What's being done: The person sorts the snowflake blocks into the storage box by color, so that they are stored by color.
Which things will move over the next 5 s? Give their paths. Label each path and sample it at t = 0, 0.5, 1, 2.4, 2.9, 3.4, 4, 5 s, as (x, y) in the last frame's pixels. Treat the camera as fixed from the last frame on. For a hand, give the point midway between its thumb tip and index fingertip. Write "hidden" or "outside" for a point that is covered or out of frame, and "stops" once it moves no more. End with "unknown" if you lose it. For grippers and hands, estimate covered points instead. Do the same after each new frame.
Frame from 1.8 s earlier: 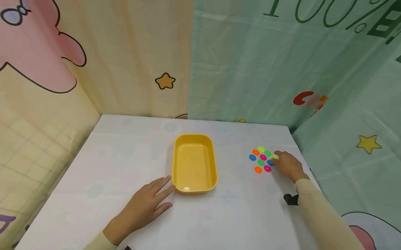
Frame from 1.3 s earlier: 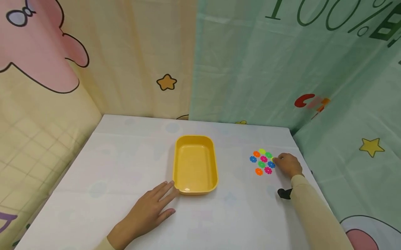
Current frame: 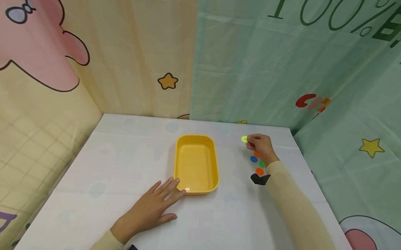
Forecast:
yellow snowflake block: (244, 139) (211, 133) (191, 141) (185, 150) stops
right hand: (247, 138) (213, 132) (193, 140) (191, 143) (226, 130) (267, 140) (266, 147) (263, 151)

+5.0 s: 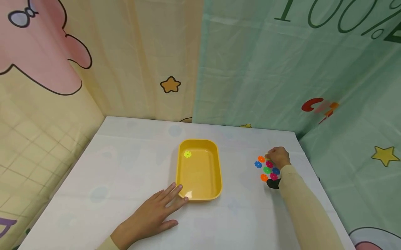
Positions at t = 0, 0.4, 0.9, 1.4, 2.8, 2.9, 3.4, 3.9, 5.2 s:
yellow snowflake block: (267, 156) (265, 152) (245, 139) (216, 135) (194, 153) stops
right hand: (267, 156) (268, 150) (248, 137) (219, 133) (197, 150) (197, 151) (197, 153) (204, 143) (280, 160)

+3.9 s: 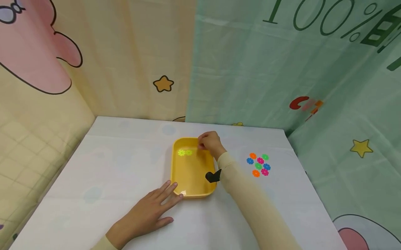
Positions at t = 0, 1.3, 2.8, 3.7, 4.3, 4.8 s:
blue snowflake block: (267, 167) (267, 167) (266, 166) (244, 145) (217, 138) (195, 145)
right hand: (197, 141) (270, 156) (268, 165) (246, 143) (218, 136) (195, 144)

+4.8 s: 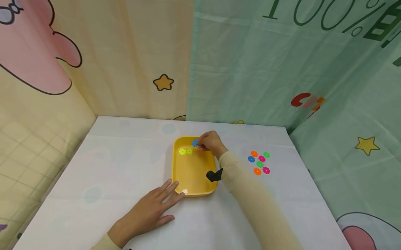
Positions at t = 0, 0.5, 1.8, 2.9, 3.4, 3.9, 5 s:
blue snowflake block: (195, 143) (184, 156) (181, 159) stops
right hand: (196, 142) (186, 156) (184, 155) (250, 141) (257, 154) (251, 158) (249, 158)

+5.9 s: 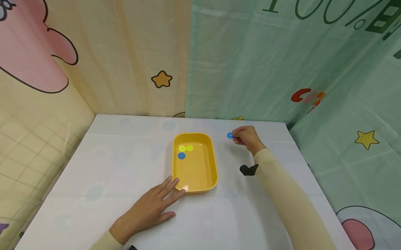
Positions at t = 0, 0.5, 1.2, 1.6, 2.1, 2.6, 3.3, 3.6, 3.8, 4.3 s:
blue snowflake block: (230, 135) (210, 132) (192, 147) (189, 153) stops
right hand: (232, 133) (211, 130) (193, 145) (191, 151) (192, 154) (192, 150) (233, 138) (253, 143) (262, 148) (261, 161)

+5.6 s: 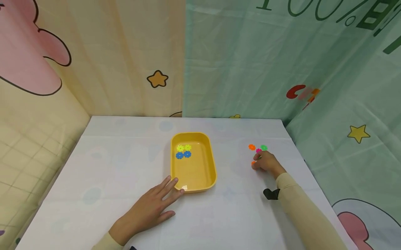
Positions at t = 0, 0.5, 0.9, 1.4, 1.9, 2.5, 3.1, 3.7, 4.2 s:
orange snowflake block: (254, 165) (255, 164) (253, 165) (247, 156) (238, 145) (221, 135) (205, 130) (189, 139) (183, 151)
right hand: (254, 164) (254, 165) (253, 164) (248, 154) (239, 143) (222, 133) (206, 129) (190, 137) (184, 149)

